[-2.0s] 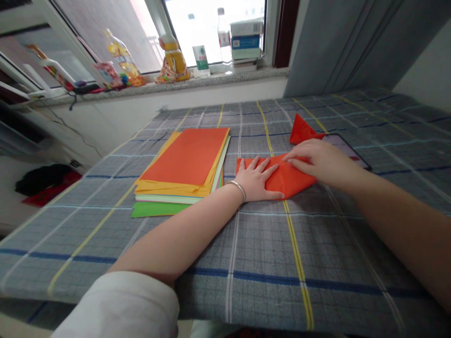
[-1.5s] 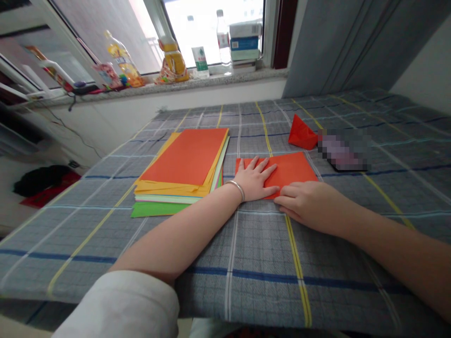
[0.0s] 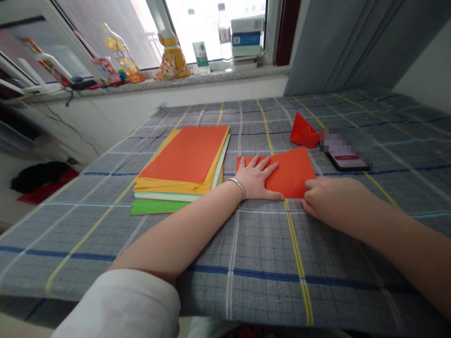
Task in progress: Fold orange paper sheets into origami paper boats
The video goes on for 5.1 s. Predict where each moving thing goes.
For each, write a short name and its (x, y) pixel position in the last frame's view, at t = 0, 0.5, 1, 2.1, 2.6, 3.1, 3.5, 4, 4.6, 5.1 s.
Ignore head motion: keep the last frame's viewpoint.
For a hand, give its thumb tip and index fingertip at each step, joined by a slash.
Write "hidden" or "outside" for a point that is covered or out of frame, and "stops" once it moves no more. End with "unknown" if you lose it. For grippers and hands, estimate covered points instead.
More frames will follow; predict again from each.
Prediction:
orange paper sheet: (278, 176) (279, 175) (278, 175) (273, 163) (264, 162) (262, 162) (271, 164) (273, 168) stops
right hand: (306, 199)/(314, 208) (309, 200)/(323, 206) (297, 198)/(300, 195) (294, 180)/(296, 185) (295, 179)/(292, 180) (305, 175)/(304, 177) (290, 178)/(291, 177) (286, 191)/(285, 192) stops

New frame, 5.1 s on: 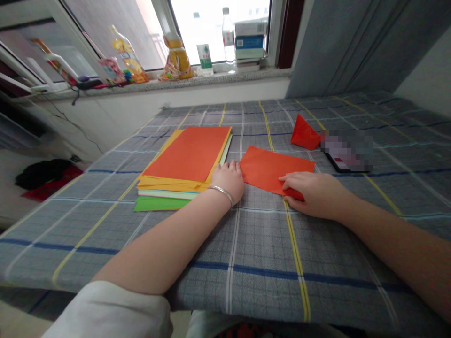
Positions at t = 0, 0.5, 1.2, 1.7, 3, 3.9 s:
left hand: (238, 176)/(241, 166) (277, 187)/(274, 186) (273, 182)/(270, 182) (254, 172)/(253, 173) (262, 182)/(257, 164) (246, 161)/(246, 155)
right hand: (287, 195)/(286, 194) (292, 183)/(288, 186) (290, 184)/(285, 188) (301, 178)/(296, 181) (293, 182)/(292, 164) (306, 169)/(306, 153)

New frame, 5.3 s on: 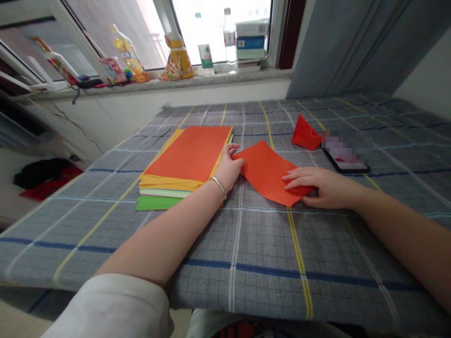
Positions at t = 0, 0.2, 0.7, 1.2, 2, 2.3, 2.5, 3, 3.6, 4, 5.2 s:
orange paper sheet: (272, 173) (270, 171) (282, 174) (290, 172) (287, 173) (289, 175) (289, 175) (289, 176) (287, 177) stops
left hand: (244, 166)/(238, 148) (244, 160)/(236, 146) (274, 159)/(286, 159) (276, 169)/(287, 163) (266, 162)/(271, 153) (265, 163)/(266, 155) (266, 163)/(265, 154) (261, 157)/(265, 156) (260, 160)/(263, 160) (259, 163)/(261, 159) (257, 166)/(262, 169)
right hand: (300, 197)/(286, 193) (299, 185)/(292, 186) (298, 173)/(296, 170) (300, 168)/(301, 155) (302, 162)/(309, 155) (303, 160)/(304, 154) (303, 160)/(303, 154) (302, 161)/(304, 157) (299, 163)/(298, 158) (298, 164)/(296, 159) (294, 165)/(290, 164)

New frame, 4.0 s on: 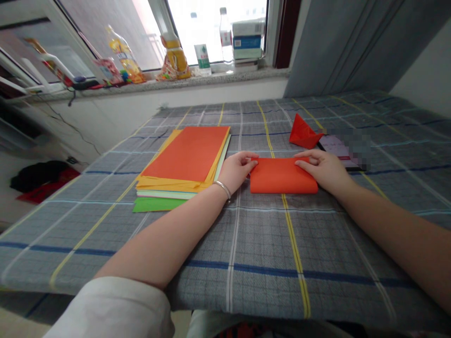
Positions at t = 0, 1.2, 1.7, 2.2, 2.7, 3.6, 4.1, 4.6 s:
left hand: (256, 162)/(259, 158) (254, 166)/(259, 169) (274, 175)/(259, 172) (278, 180)/(261, 170) (281, 184)/(273, 165) (280, 195)/(271, 163) stops
right hand: (295, 163)/(293, 158) (292, 164)/(288, 163) (292, 164)/(288, 164) (292, 163)/(288, 164) (292, 163)/(288, 163) (281, 197)/(279, 198) (291, 195)/(286, 198) unknown

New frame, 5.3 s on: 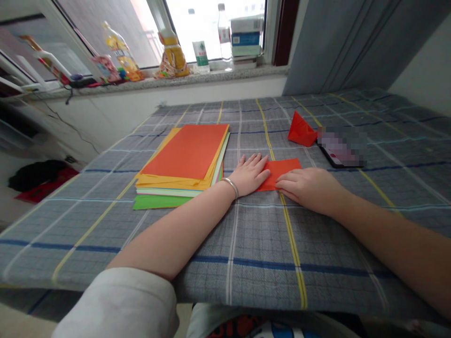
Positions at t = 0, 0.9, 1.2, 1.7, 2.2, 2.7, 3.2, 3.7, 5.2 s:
orange paper sheet: (275, 175) (279, 163) (279, 162) (272, 160) (275, 163) (275, 164) (274, 164) (275, 163) (270, 163)
left hand: (267, 170)/(267, 159) (280, 177)/(273, 175) (279, 176)/(272, 176) (262, 166)/(260, 169) (267, 168)/(267, 170) (266, 171)/(264, 172) (258, 167)/(257, 167) (247, 162)/(249, 161) (265, 171)/(261, 171)
right hand: (282, 188)/(281, 189) (283, 175)/(286, 180) (285, 174)/(287, 180) (302, 166)/(298, 164) (291, 167)/(288, 169) (281, 177)/(281, 178) (284, 176)/(285, 180) (289, 174)/(288, 178) (293, 168)/(289, 165)

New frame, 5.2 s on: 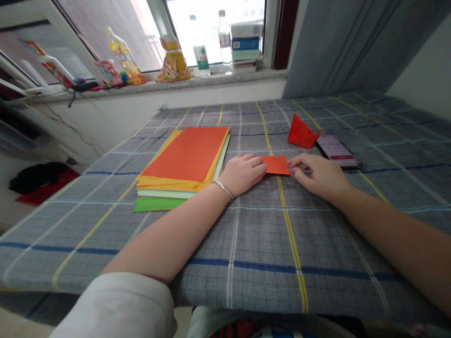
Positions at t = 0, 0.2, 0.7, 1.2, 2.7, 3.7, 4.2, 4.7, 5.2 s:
orange paper sheet: (271, 165) (270, 169) (267, 170) (269, 163) (277, 164) (273, 164) (267, 171) (275, 175) (275, 173)
left hand: (265, 174)/(261, 173) (270, 183)/(267, 179) (259, 173)/(248, 156) (249, 153)/(248, 142) (254, 171)/(252, 172) unknown
right hand: (293, 170)/(289, 167) (282, 180)/(282, 173) (284, 177)/(282, 166) (286, 174)/(293, 143) (290, 176)/(282, 162) (287, 180)/(275, 170) (291, 185)/(284, 186) (298, 192)/(283, 188) (292, 191)/(287, 196)

